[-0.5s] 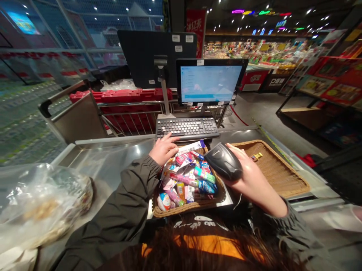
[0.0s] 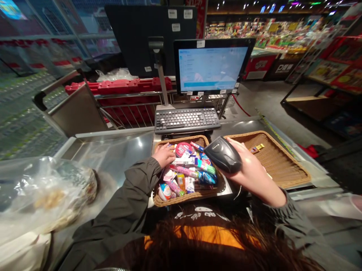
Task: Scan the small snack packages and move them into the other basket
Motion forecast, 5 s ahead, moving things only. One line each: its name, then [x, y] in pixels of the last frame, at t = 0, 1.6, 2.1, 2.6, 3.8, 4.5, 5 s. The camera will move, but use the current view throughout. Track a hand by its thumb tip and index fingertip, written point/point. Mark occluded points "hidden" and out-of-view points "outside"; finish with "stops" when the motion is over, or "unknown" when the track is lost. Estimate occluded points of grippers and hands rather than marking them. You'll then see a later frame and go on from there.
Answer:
black handheld barcode scanner: [223, 154] [339, 154] [340, 154] [347, 157] [229, 147] [232, 153] [228, 156]
yellow cartoon lollipop packet: hidden [255, 160] [256, 161] [269, 146] [198, 117] [198, 121] [193, 141]
left hand: [174, 159]/[175, 160] [260, 165]/[259, 161] [253, 161]/[253, 161] [270, 142]/[269, 139] [184, 118]/[184, 123] [186, 121]/[185, 127] [183, 141]/[182, 145]
right hand: [219, 167]/[218, 145] [322, 161]/[337, 144] [323, 160]/[339, 144] [326, 162]/[345, 147] [227, 158]/[224, 133] [230, 164]/[226, 143] [226, 168]/[223, 148]

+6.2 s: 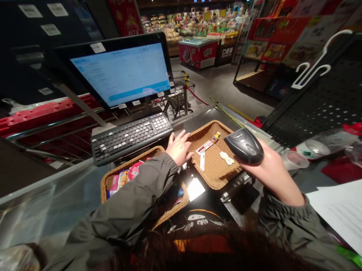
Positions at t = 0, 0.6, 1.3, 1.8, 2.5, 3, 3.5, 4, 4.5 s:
black handheld barcode scanner: [244, 147] [264, 141] [264, 140] [263, 139] [260, 138] [247, 138] [182, 163] [167, 176] [172, 176]
cream-white lollipop packet: [226, 158] [226, 158] [226, 158] [226, 158] [224, 153] [215, 112] [130, 134] [106, 146] [119, 148]
left hand: [193, 153]/[192, 147] [218, 157]/[226, 153] [223, 157]/[227, 154] [218, 154]/[217, 152] [218, 158]/[218, 154] [204, 114]/[203, 116] [125, 138]/[129, 137] [107, 151]/[113, 145] [118, 149]/[123, 145]
right hand: [236, 158]/[240, 137] [257, 150]/[261, 133] [256, 148]/[262, 132] [255, 146]/[260, 131] [253, 146]/[257, 131] [237, 146]/[244, 128] [179, 176]/[172, 155] [168, 188]/[156, 167] [172, 188]/[163, 167]

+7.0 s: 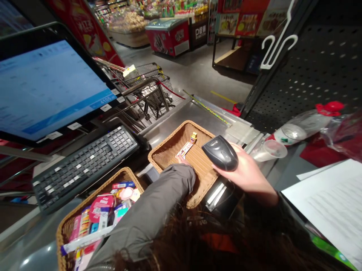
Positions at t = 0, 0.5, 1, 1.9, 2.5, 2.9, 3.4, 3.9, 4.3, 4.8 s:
black handheld barcode scanner: [221, 153] [228, 153] [227, 156] [226, 156] [134, 229] [95, 263] [83, 267] [99, 246] [114, 231] [193, 168]
long white snack stick with blue end: hidden hidden [202, 166] [198, 142] [81, 182] [31, 211] [48, 205] [96, 205] [112, 214] [112, 214]
right hand: [212, 166]/[215, 144] [220, 165]/[223, 143] [220, 167]/[221, 146] [212, 168]/[220, 145] [139, 241]/[120, 215] outside/[76, 253] outside/[66, 258] [101, 265]/[88, 235] [114, 249]/[105, 218] [185, 184]/[187, 158]

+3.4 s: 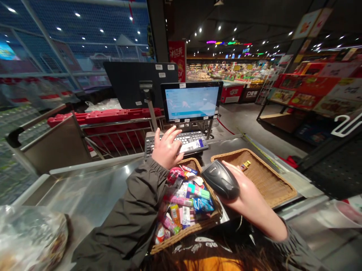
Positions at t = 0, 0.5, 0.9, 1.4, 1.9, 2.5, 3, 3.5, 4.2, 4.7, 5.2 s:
black handheld barcode scanner: [221, 179] [220, 178] [227, 175] [285, 166] [301, 170] [304, 167] [292, 166] [295, 166] [294, 166] [292, 167] [294, 169]
long white snack stick with blue end: [192, 146] [186, 166] [185, 181] stops
pink striped flat snack packet: [232, 171] [232, 171] [232, 171] [232, 171] [232, 171] [232, 171] [232, 171] [232, 171] [234, 171] [235, 172] [245, 167]
left hand: [182, 152]/[182, 149] [180, 170]/[179, 168] [181, 183]/[180, 177] [226, 172]/[223, 165] [242, 177]/[242, 171] [242, 182]/[234, 175] [239, 182]/[229, 172] unknown
right hand: [219, 191]/[216, 169] [217, 189]/[214, 169] [224, 186]/[222, 166] [276, 174]/[279, 159] [293, 176]/[295, 163] [296, 173]/[299, 160] [288, 172]/[285, 161] [288, 172]/[287, 161] [287, 172]/[286, 161] [286, 173]/[285, 161] [286, 175]/[287, 163]

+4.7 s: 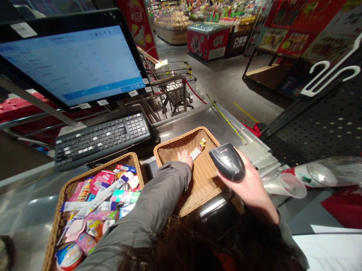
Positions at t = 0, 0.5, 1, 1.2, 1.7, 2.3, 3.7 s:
black handheld barcode scanner: [227, 163] [225, 169] [149, 208] [108, 226] [69, 255] [79, 250] [155, 200]
pink striped flat snack packet: [195, 154] [198, 151] [135, 151] [110, 167] [88, 175] [92, 175] hidden
left hand: [190, 158]/[189, 157] [193, 155]/[194, 146] [96, 180]/[92, 178] [64, 204]/[55, 203] [44, 212]/[30, 208] [54, 207]/[42, 204] [101, 186]/[87, 166]
right hand: [218, 171]/[223, 152] [214, 179]/[221, 159] [140, 221]/[141, 189] [106, 244]/[98, 207] outside/[57, 232] [76, 270]/[67, 235] [149, 217]/[151, 186]

